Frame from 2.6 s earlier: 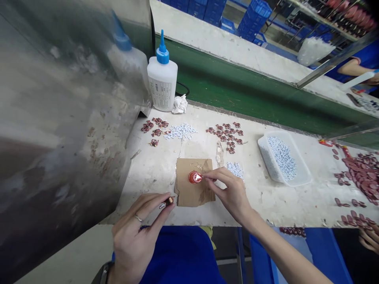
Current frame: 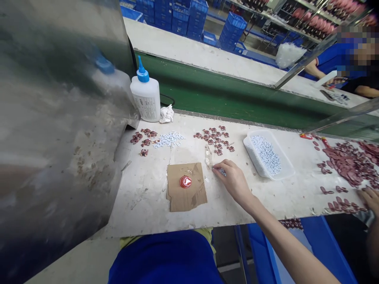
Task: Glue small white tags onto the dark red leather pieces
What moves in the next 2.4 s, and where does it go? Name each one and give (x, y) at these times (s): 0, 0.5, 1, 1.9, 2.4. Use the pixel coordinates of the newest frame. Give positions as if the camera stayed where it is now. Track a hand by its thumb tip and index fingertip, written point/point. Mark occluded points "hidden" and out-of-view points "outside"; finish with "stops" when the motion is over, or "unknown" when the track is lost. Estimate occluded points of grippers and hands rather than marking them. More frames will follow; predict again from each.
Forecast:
dark red leather piece: hidden hidden hidden (162, 208) (172, 213)
small white tag: hidden (211, 177) (206, 178) (190, 181) (187, 201)
right hand: (215, 168)/(213, 170) (217, 177)/(213, 180) (211, 179)/(209, 181) (197, 182)/(191, 184) (192, 202)/(188, 203)

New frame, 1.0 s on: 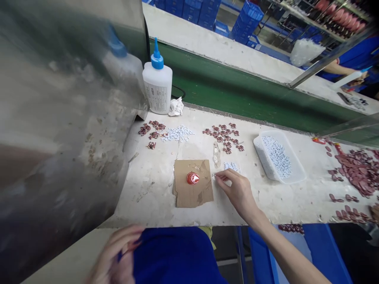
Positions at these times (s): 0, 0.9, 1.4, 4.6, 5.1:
dark red leather piece: hidden (169, 204) (181, 210) hidden hidden
small white tag: (213, 175) (198, 178) (197, 199) hidden hidden
small white tag: hidden hidden hidden (209, 180) (198, 179)
right hand: (219, 177)/(216, 179) (205, 179)/(199, 181) (202, 200)/(198, 201) (212, 182)/(212, 183) (204, 179)/(200, 181)

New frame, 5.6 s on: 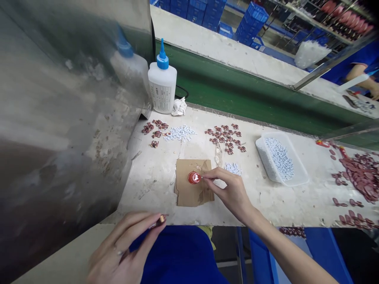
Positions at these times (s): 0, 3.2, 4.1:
right hand: (207, 179)/(203, 181) (221, 182)/(219, 184) (218, 180)/(216, 181)

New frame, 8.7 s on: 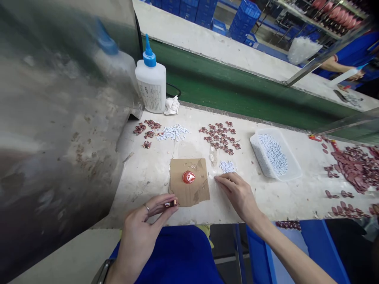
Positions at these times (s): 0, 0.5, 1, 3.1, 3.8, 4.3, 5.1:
small white tag: (214, 177) (196, 177) (193, 177) hidden hidden hidden hidden
small white tag: hidden hidden hidden hidden hidden (203, 178) (193, 177)
right hand: (221, 181)/(214, 181) (202, 178)/(198, 180) (200, 177)/(195, 179) (223, 156)/(221, 156) (222, 174)/(219, 172) (207, 177)/(206, 180) (200, 178)/(196, 180)

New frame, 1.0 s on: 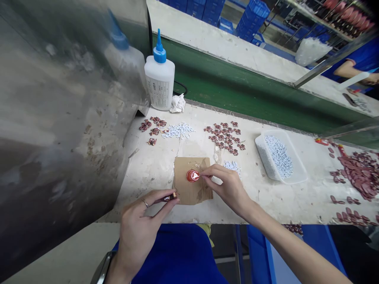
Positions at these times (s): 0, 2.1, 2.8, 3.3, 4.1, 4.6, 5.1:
dark red leather piece: hidden hidden hidden hidden (157, 214) (174, 209) (184, 212)
small white tag: hidden hidden hidden (208, 176) (198, 175) (199, 183) (190, 209)
right hand: (205, 176)/(199, 178) (228, 155)/(225, 156) (226, 173)/(223, 172) (212, 176)/(210, 179) (205, 176)/(200, 178) (204, 185)/(201, 187) (195, 215)/(191, 213)

